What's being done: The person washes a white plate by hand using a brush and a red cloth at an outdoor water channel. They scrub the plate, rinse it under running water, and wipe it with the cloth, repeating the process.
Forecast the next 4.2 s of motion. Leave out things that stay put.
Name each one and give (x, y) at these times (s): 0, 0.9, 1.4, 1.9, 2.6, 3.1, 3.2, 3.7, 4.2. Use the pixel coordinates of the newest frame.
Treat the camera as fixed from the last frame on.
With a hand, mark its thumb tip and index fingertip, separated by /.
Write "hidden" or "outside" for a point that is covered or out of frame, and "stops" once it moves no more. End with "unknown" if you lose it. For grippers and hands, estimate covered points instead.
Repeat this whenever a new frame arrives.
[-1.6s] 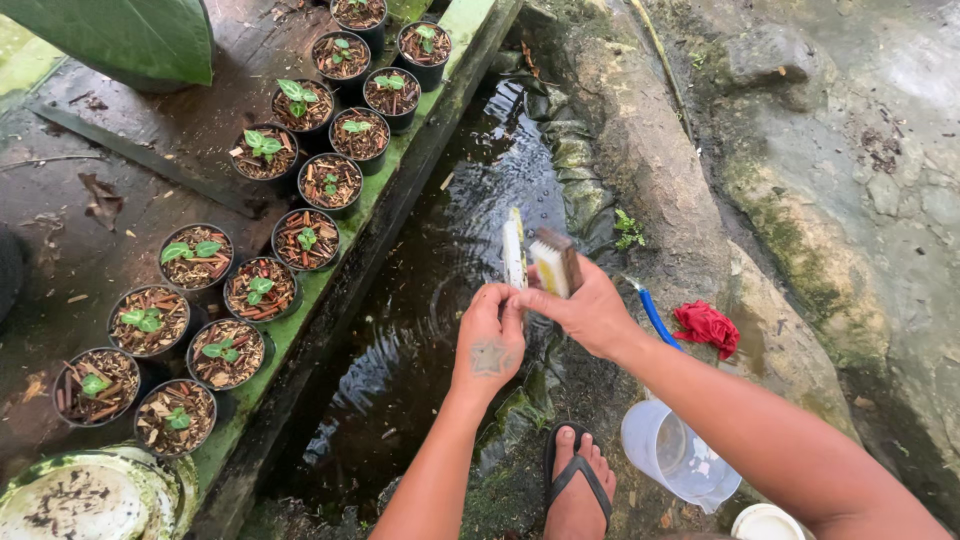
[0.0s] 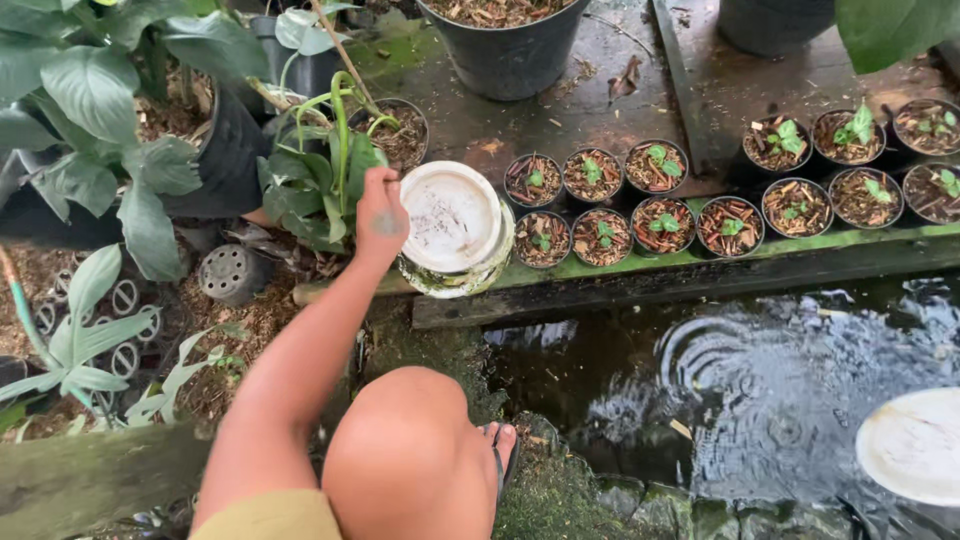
white plate with green algae: hidden (612, 367) (538, 327) (595, 341) (575, 358) (583, 369) (587, 369) (594, 352) (595, 350)
white plate with dark speckles: (447, 216) (389, 233) stops
wooden scrub brush: hidden (627, 456) (774, 395) (627, 366) (612, 367) (693, 417) (635, 392) (721, 430) (625, 352)
left hand: (394, 183)/(390, 174) (556, 352)/(567, 356) (529, 345)/(530, 310) (567, 361)/(594, 339) (567, 358)/(570, 354) (568, 351)/(572, 333) (571, 351)/(576, 335) (568, 337)/(578, 322) (572, 327)/(593, 328)

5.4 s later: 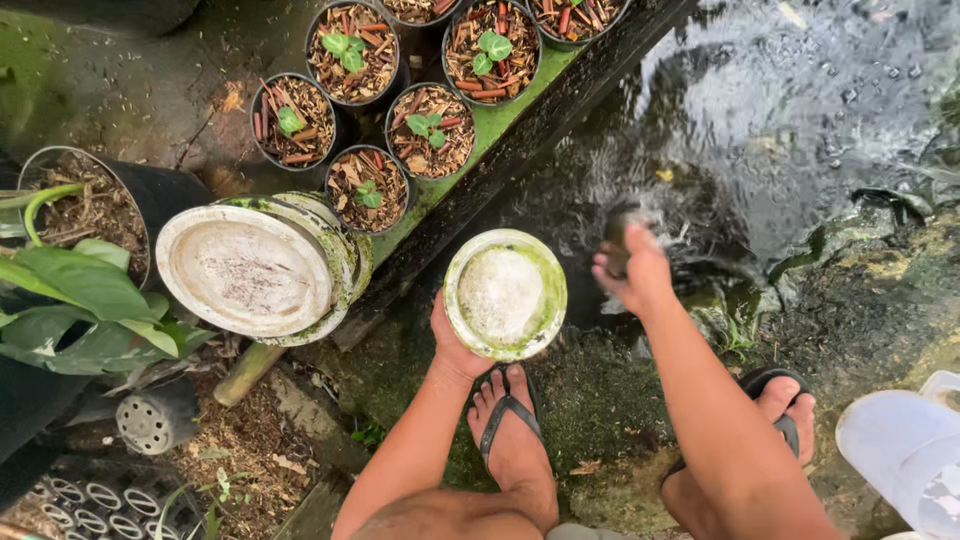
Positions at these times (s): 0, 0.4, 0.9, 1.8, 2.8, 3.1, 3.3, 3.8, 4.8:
white plate with green algae: (504, 294) (517, 310) (518, 296) (516, 297) (496, 278) (516, 275) (506, 285) (517, 271) (502, 284)
wooden scrub brush: (619, 243) (538, 245) (673, 237) (533, 227) (680, 245) (560, 209) (508, 219) (497, 292) (674, 244)
left hand: (443, 281)/(492, 263) (459, 290)/(495, 267) (497, 307)/(491, 267) (501, 321)/(500, 265) (455, 281)/(455, 257) (491, 298)/(472, 250) (499, 305)/(488, 253) (497, 314)/(495, 265) (474, 295)/(463, 259)
right hand: (631, 228)/(625, 223) (526, 269)/(526, 214) (652, 225)/(657, 226) (524, 263)/(503, 238) (676, 232)/(674, 226) (584, 212)/(574, 187) (527, 256)/(497, 223) (513, 287)/(489, 267) (672, 228)/(674, 208)

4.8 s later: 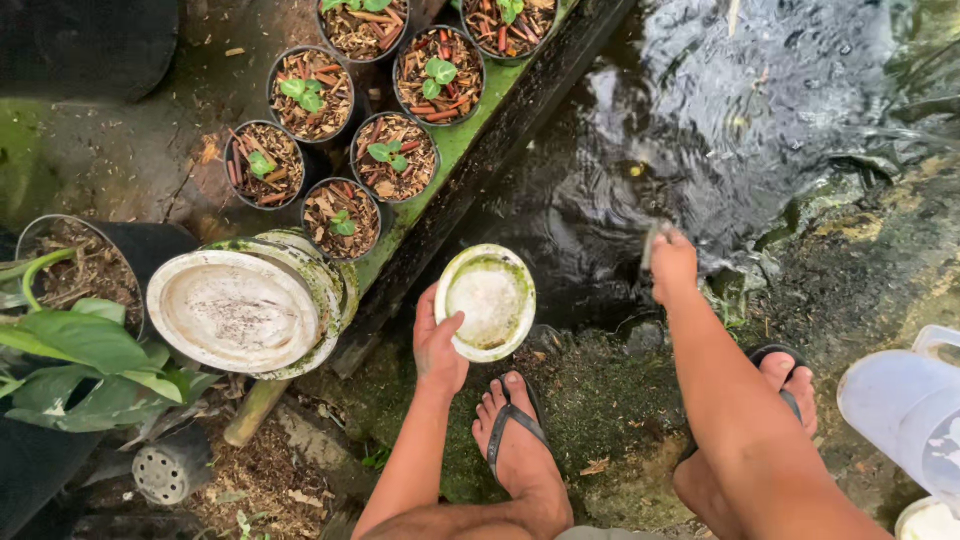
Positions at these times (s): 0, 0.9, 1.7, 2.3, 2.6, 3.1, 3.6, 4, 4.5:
white plate with green algae: (486, 303) (510, 305) (513, 290) (485, 272) (513, 263) (511, 294) (516, 289) (522, 287) (506, 282)
wooden scrub brush: (654, 247) (510, 247) (528, 220) (677, 219) (571, 201) (500, 246) (530, 221) (498, 297) (562, 194)
left hand: (460, 317)/(447, 283) (490, 326)/(489, 267) (490, 320)/(484, 261) (444, 282)/(439, 254) (489, 306)/(462, 246) (499, 318)/(501, 266) (498, 320)/(502, 266) (503, 318)/(496, 263) (484, 314)/(475, 257)
right hand: (649, 232)/(649, 213) (523, 270)/(497, 252) (514, 251)/(503, 247) (666, 226)/(682, 202) (587, 207)/(572, 178) (515, 270)/(483, 261) (541, 267)/(502, 254) (531, 287)/(499, 287) (568, 222)/(557, 205)

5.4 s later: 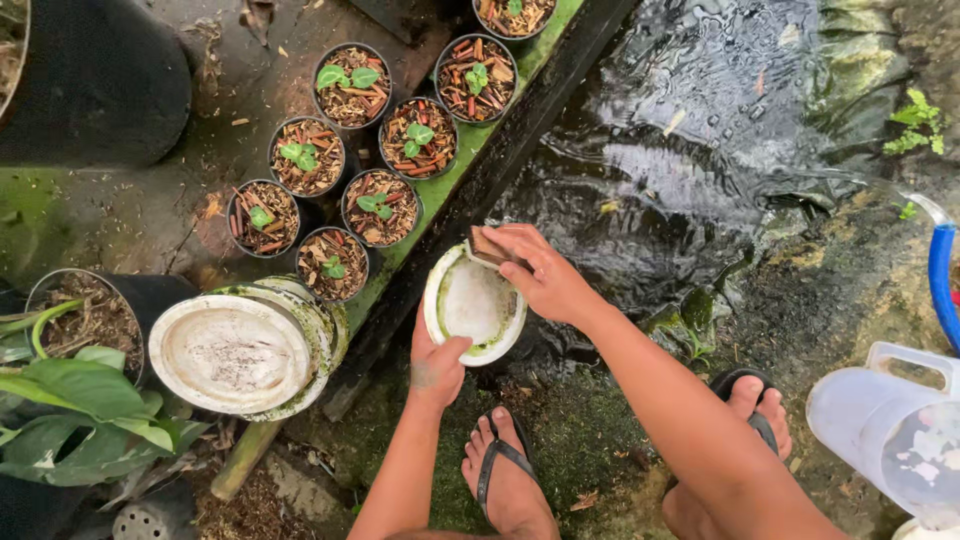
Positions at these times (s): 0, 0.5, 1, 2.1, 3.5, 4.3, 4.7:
white plate with green algae: (475, 303) (487, 322) (491, 320) (485, 298) (478, 334) (473, 325) (471, 314)
wooden scrub brush: (492, 247) (488, 259) (467, 317) (498, 244) (472, 295) (455, 303) (507, 249)
left hand: (466, 337)/(442, 282) (472, 356)/(470, 293) (480, 347)/(478, 300) (472, 332)/(444, 285) (465, 352)/(467, 294) (468, 322)/(466, 293) (456, 329)/(450, 291)
right hand: (506, 263)/(488, 229) (508, 290)/(463, 281) (498, 311)/(472, 313) (524, 254)/(507, 227) (510, 297)/(477, 293) (493, 308)/(447, 307) (522, 260)/(502, 246)

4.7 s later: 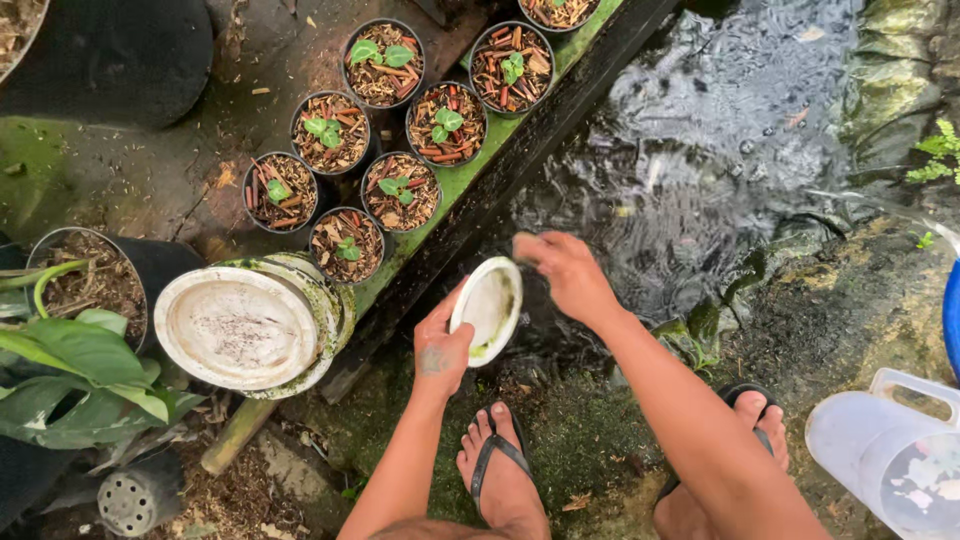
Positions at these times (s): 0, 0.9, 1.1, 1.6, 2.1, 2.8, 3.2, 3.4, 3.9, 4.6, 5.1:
wooden scrub brush: (528, 247) (624, 258) (615, 276) (501, 256) (467, 320) (519, 240) (543, 267) (539, 263) (672, 256) (504, 252) (462, 330)
left hand: (470, 325)/(467, 286) (481, 328)/(469, 285) (480, 332)/(470, 274) (481, 342)/(485, 281) (476, 337)/(480, 289) (476, 338)/(473, 277) (472, 318)/(458, 287) (480, 326)/(466, 295) (473, 336)/(460, 282) (482, 344)/(486, 288) (480, 345)/(485, 298)
right hand: (542, 260)/(523, 245) (628, 255)/(625, 241) (624, 266)/(620, 251) (511, 294)/(482, 285) (502, 304)/(478, 299) (529, 276)/(515, 256) (560, 260)/(548, 241) (554, 256)/(544, 238) (664, 263)/(673, 245) (513, 283)/(486, 266) (504, 320)/(470, 313)

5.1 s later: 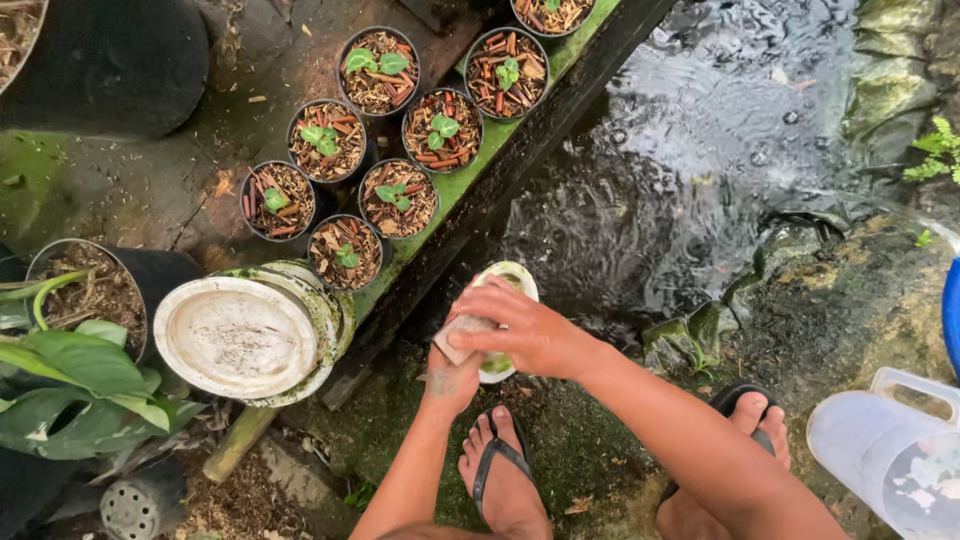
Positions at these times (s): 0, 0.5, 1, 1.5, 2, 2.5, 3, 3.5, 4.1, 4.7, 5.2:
white plate with green algae: (501, 321) (499, 330) (483, 310) (489, 316) (496, 322) (495, 324) (492, 336) (489, 321) (488, 317) (478, 314) (487, 309)
wooden scrub brush: (462, 336) (509, 268) (550, 270) (530, 272) (617, 272) (489, 281) (481, 310) (521, 253) (526, 269) (642, 259) (502, 286)
left hand: (480, 351)/(485, 304) (479, 351)/(485, 296) (468, 327)/(455, 284) (471, 332)/(458, 287) (470, 345)/(465, 289) (481, 347)/(480, 288) (481, 349)/(486, 299) (472, 348)/(467, 288) (474, 338)/(450, 304) (463, 333)/(446, 291) (479, 331)/(472, 288)
right hand: (504, 325)/(470, 319) (523, 294)/(496, 273) (568, 265)/(553, 249) (553, 267)/(539, 252) (634, 268)/(630, 249) (504, 309)/(480, 290) (511, 313)/(482, 306) (535, 284)/(514, 264) (540, 266)/(529, 246) (638, 267)/(644, 245) (526, 309)/(498, 289)

